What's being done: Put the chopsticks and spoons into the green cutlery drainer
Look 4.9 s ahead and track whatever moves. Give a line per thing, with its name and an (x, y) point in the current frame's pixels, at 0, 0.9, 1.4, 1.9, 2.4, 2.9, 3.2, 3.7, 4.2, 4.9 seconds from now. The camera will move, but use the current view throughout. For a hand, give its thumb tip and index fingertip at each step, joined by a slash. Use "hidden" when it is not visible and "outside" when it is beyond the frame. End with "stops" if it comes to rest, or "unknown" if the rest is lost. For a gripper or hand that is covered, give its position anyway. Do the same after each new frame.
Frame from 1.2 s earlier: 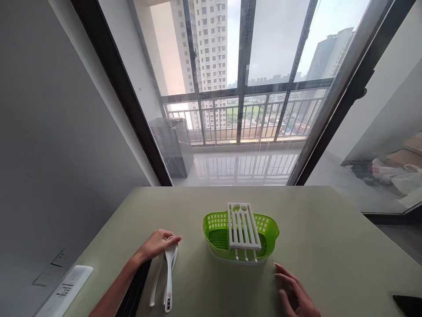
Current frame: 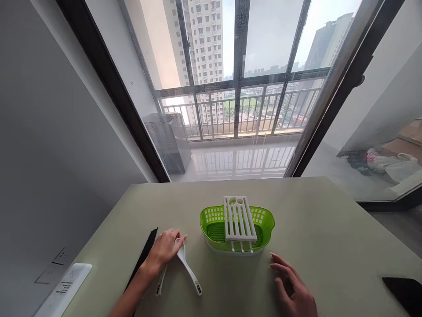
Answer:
green cutlery drainer: (237, 228) (237, 228) (238, 227) (211, 210) (172, 202) (168, 203) stops
bunch of white spoons: (177, 264) (168, 267) stops
left hand: (185, 235)/(180, 244) (195, 238)/(184, 220) (269, 258)/(258, 217) (215, 215)/(217, 197) (173, 200)/(171, 190) (199, 268)/(199, 251) outside/(231, 293) (220, 308)/(226, 288) (223, 310)/(229, 290) (228, 308)/(233, 294)

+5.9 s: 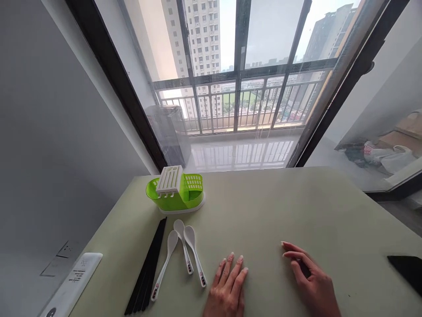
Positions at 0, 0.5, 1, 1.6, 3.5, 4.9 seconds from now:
bunch of black chopsticks: (148, 267) (148, 267) (148, 267) (148, 267) (148, 262) (150, 258)
left hand: (235, 283)/(248, 269) (229, 278)/(243, 265) (229, 282)/(244, 265) (229, 284)/(243, 267) (149, 290)/(148, 280) (145, 273)/(135, 260)
right hand: (292, 261)/(286, 258) (285, 260)/(279, 258) stops

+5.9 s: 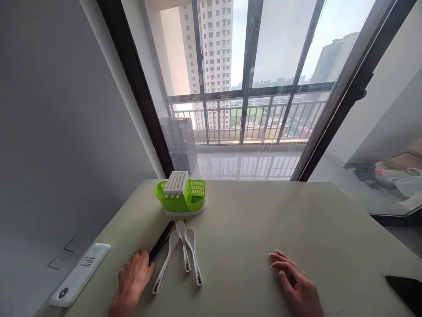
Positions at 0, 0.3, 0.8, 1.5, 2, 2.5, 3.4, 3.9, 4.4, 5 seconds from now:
bunch of black chopsticks: (156, 250) (150, 250) (159, 253) (228, 256) (232, 258) (231, 266) (228, 271) stops
left hand: (147, 261)/(147, 261) (145, 260)/(145, 262) (158, 262)/(160, 257) (222, 274)/(222, 260) (224, 279)/(224, 258) (220, 283)/(220, 262) (193, 259)/(176, 240) (198, 271)/(188, 246) (191, 262)/(169, 245) (194, 255)/(180, 239)

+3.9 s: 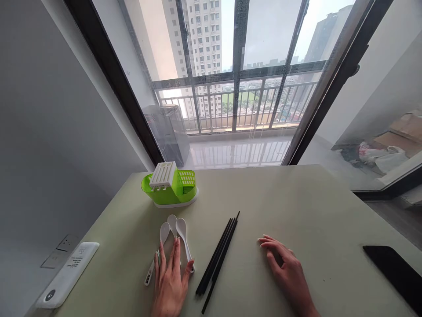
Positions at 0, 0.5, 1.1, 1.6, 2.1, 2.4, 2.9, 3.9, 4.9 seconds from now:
bunch of white spoons: (173, 241) (174, 242) (174, 241) (170, 241) (169, 241) (170, 240) (175, 239) (245, 248) (254, 253)
left hand: (189, 261)/(178, 239) (181, 254)/(158, 240) (185, 247)/(169, 233) (171, 248)/(159, 238) (168, 250)/(163, 241) (168, 251)/(166, 241) (172, 250)/(174, 241) (235, 263)/(240, 249) (241, 271)/(245, 251)
right hand: (267, 251)/(261, 248) (268, 251)/(261, 248) (268, 252)/(262, 249) (268, 251)/(261, 249) (268, 252)/(262, 249) (268, 251)/(262, 249) (268, 251)/(262, 249) (276, 249)/(271, 245) (276, 247)/(272, 244)

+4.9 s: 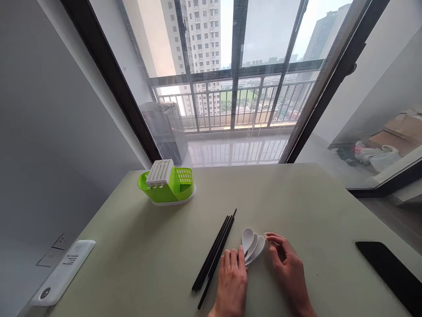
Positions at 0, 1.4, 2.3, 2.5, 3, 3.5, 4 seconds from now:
green cutlery drainer: (166, 184) (169, 183) (230, 185) (235, 188) (238, 190) stops
left hand: (238, 267)/(242, 248) (171, 188)/(166, 176) (239, 198)/(240, 182) (244, 201)/(247, 185) (217, 222)/(221, 216) (217, 250)/(215, 241) (215, 257)/(215, 241)
right hand: (272, 243)/(268, 241) (282, 240)/(276, 235) (278, 239)/(273, 236) stops

